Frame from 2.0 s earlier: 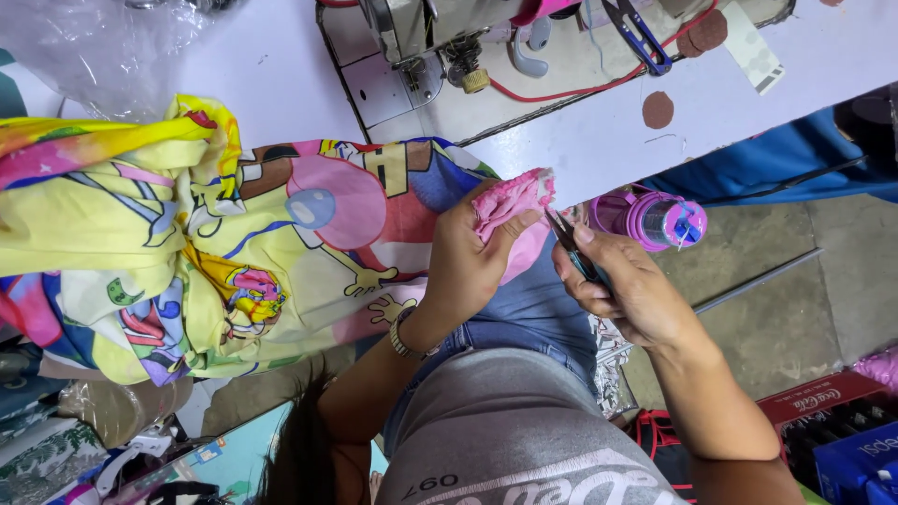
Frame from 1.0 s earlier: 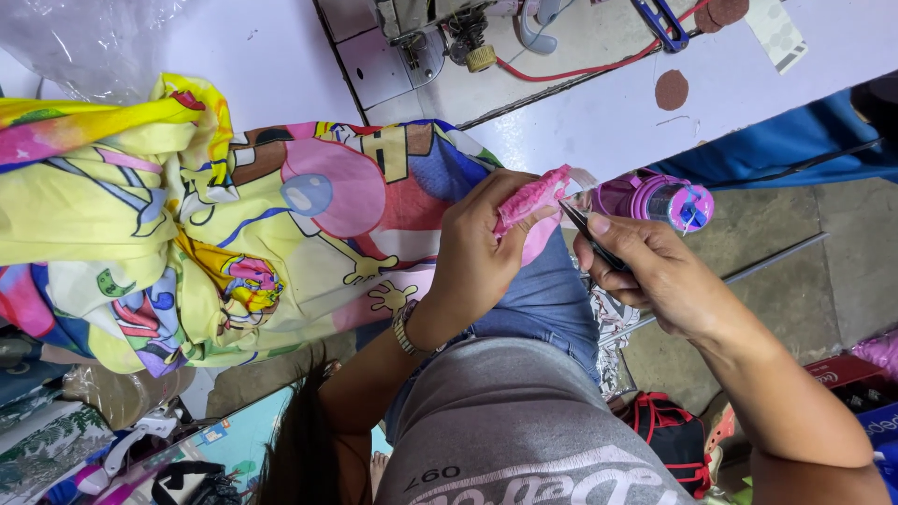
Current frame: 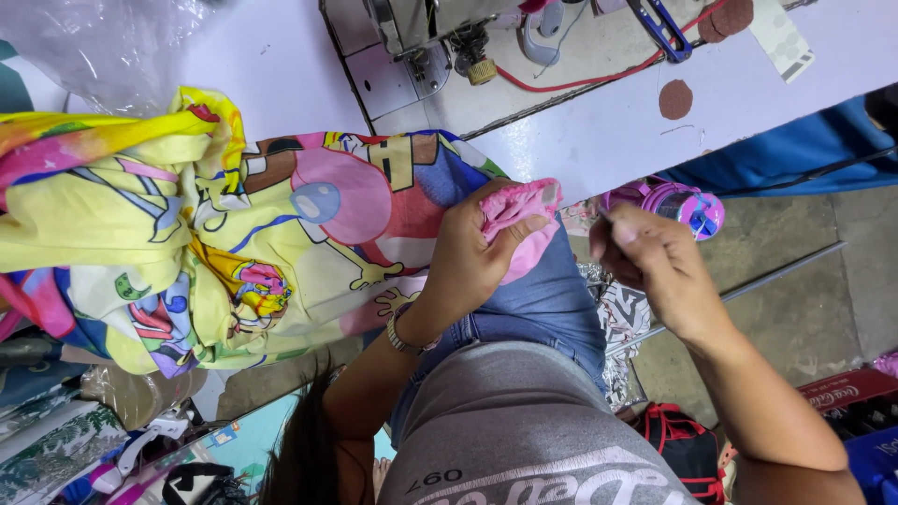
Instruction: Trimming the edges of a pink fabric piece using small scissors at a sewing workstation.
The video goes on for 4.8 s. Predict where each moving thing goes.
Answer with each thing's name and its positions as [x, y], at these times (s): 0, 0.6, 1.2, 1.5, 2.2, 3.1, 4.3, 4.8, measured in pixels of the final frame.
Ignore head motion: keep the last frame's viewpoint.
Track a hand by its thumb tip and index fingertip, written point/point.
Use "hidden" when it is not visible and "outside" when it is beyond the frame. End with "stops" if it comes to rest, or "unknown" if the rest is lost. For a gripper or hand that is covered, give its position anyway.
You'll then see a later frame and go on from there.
small thread snips with blue-black handle: [615, 233] [604, 209] [616, 190] [587, 249] [585, 246] [618, 213] [589, 176] [580, 238]
left hand: [548, 214]/[544, 203] [543, 219]/[530, 207] [524, 213]/[520, 215] [518, 208]/[519, 209] [542, 199]/[548, 193] [542, 215]/[548, 200] [535, 213]/[523, 189] [541, 206]/[512, 168]
right hand: [616, 225]/[588, 257] [559, 202]/[560, 205] [570, 191]/[570, 204] [591, 222]/[560, 273] [585, 218]/[567, 267] [559, 212]/[575, 218] [552, 198]/[552, 207] [582, 221]/[560, 260]

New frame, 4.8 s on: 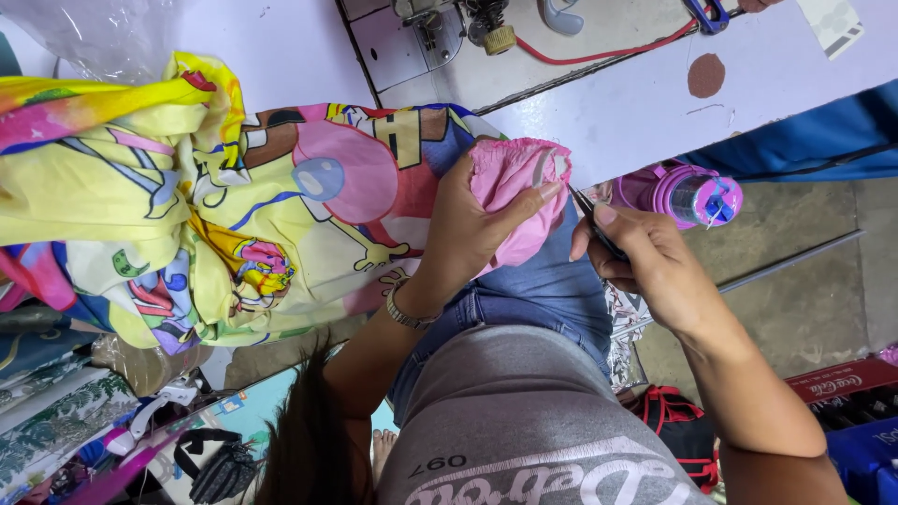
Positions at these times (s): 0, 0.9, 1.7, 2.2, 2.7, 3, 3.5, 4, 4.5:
small thread snips with blue-black handle: [598, 224] [595, 225] [608, 177] [599, 180] [607, 181] [603, 214] [591, 221] stops
left hand: [560, 190]/[529, 148] [551, 201]/[536, 184] [536, 203]/[522, 178] [535, 205]/[516, 169] [538, 214]/[531, 211] [560, 198]/[543, 201] [539, 201]/[530, 199] [541, 207]/[534, 204] [551, 198]/[526, 217]
right hand: [602, 207]/[575, 247] [596, 215]/[582, 266] [558, 184]/[563, 185] [555, 181]/[562, 188] [561, 182]/[568, 188] [610, 201]/[573, 241] [598, 213]/[589, 262] [595, 211]/[589, 264] [604, 213]/[590, 268]

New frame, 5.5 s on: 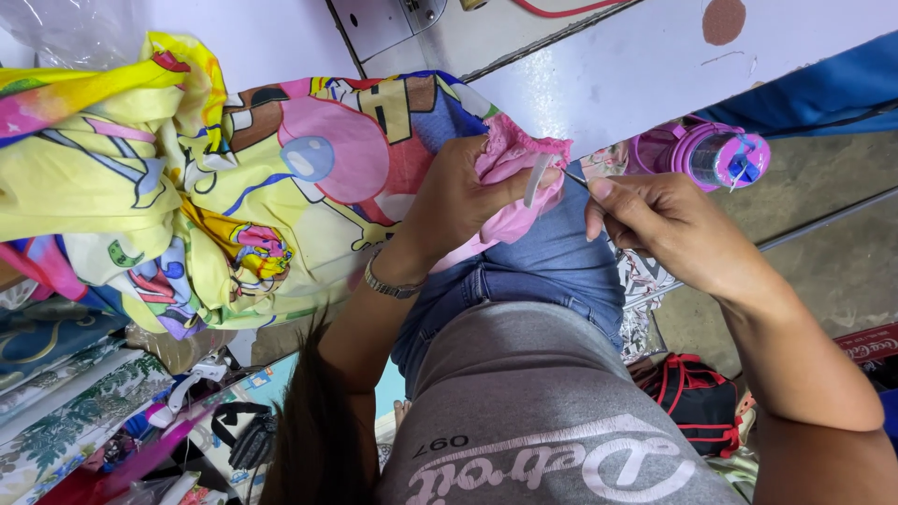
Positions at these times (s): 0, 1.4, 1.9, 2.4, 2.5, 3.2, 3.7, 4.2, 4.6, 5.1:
small thread snips with blue-black handle: [584, 184] [587, 181] [623, 144] [606, 139] [605, 139] [586, 186] [586, 182] [622, 184] [617, 137] [607, 137]
left hand: [541, 171]/[502, 201] [542, 176]/[496, 191] [553, 186]/[557, 152] [537, 183]/[524, 140] [535, 189]/[526, 148] [541, 172]/[557, 136] [541, 179]/[560, 147] [537, 180]/[550, 146] [536, 174]/[522, 117] [546, 192]/[528, 148]
right hand: [598, 182]/[593, 243] [598, 178]/[598, 241] [562, 157]/[564, 145] [564, 140]/[577, 152] [562, 143]/[578, 154] [605, 186]/[596, 247] [598, 178]/[592, 241] [633, 167]/[605, 215] [565, 140]/[575, 159] [554, 140]/[568, 152]

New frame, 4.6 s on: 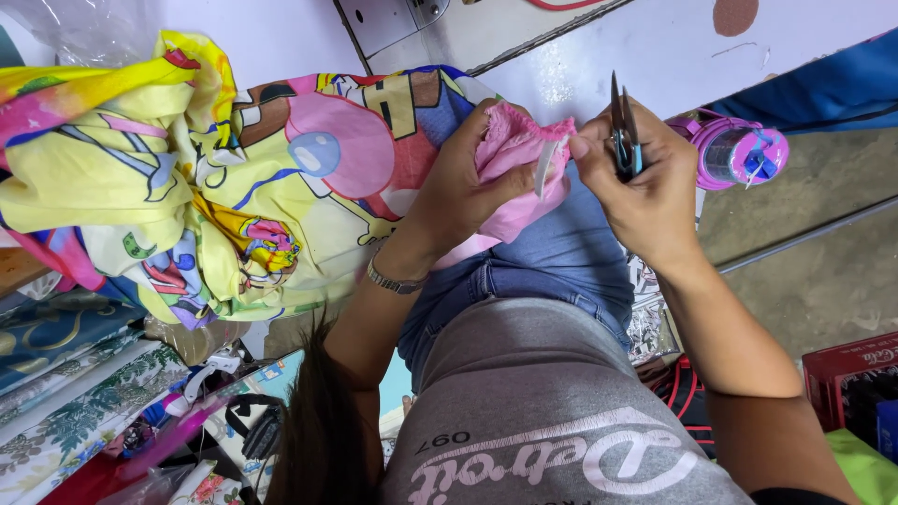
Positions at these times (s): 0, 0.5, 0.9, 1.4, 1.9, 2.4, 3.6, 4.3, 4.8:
small thread snips with blue-black handle: [624, 132] [614, 132] [610, 131] [595, 192] [587, 194] [589, 195] [617, 145] [590, 201] [590, 198]
left hand: [542, 169]/[529, 113] [550, 187]/[534, 143] [539, 184]/[535, 173] [541, 154]/[534, 170] [539, 162]/[536, 156] [546, 154]/[550, 155] [547, 176]/[548, 170] [544, 162]/[549, 155] [548, 162]/[549, 160]
right hand: [572, 135]/[582, 155] [560, 135]/[574, 148] [562, 139]/[571, 147] [603, 164]/[568, 212] [590, 171]/[570, 222] [588, 170]/[574, 220] [564, 146]/[574, 150] [599, 183]/[573, 229] [593, 176]/[573, 222]

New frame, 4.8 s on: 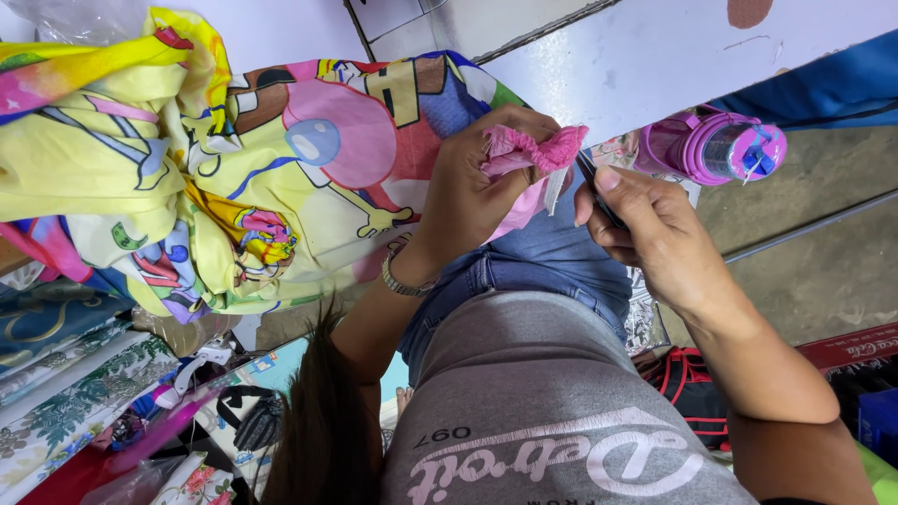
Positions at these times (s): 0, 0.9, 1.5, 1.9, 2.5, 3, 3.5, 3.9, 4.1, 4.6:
small thread snips with blue-black handle: [599, 191] [634, 134] [652, 125] [590, 167] [587, 167] [590, 170] [594, 170] [614, 177] [645, 127] [620, 109]
left hand: [559, 153]/[560, 150] [551, 157]/[548, 150] [540, 161]/[531, 167] [544, 150]/[538, 160] [544, 160]/[557, 133] [544, 158]/[556, 132] [538, 166]/[557, 140] [538, 159]/[550, 130] [534, 157]/[544, 140] [529, 153]/[516, 136]
right hand: [603, 168]/[581, 215] [573, 137]/[583, 136] [604, 126]/[596, 142] [605, 172]/[593, 232] [602, 168]/[591, 229] [606, 171]/[598, 234] [600, 166]/[595, 232] [622, 161]/[608, 222] [602, 148]/[585, 132] [557, 121]/[561, 131]

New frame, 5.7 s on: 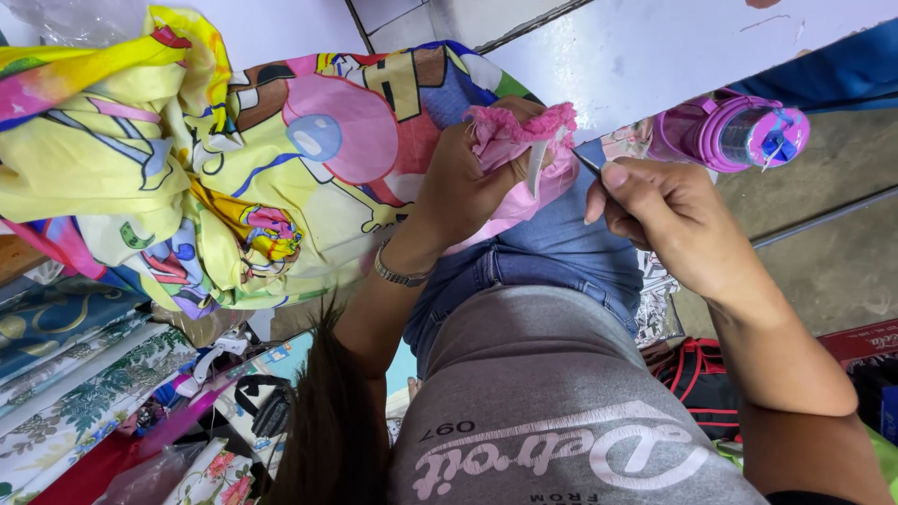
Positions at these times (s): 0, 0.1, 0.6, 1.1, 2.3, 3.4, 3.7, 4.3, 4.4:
pink fabric with gathered elastic edge: [525, 153] [525, 155] [525, 158] [522, 158] [510, 164] [511, 145] stops
small thread snips with blue-black handle: [591, 166] [586, 169] [585, 168] [580, 166] [601, 131] [579, 173] [583, 178] [625, 125] [612, 118]
left hand: [533, 145]/[546, 123] [535, 148]/[550, 127] [541, 157]/[557, 132] [542, 157]/[563, 129] [524, 163]/[523, 139] [528, 136]/[542, 117] [520, 144]/[545, 124] [525, 150]/[540, 130] [526, 144]/[535, 133]
right hand: [610, 169]/[590, 222] [604, 172]/[587, 227] [602, 170]/[587, 225] [591, 169]/[601, 226] [554, 133]/[572, 143] [592, 162]/[571, 213] [593, 159]/[571, 211] [561, 136]/[575, 121] [559, 122]/[570, 129]

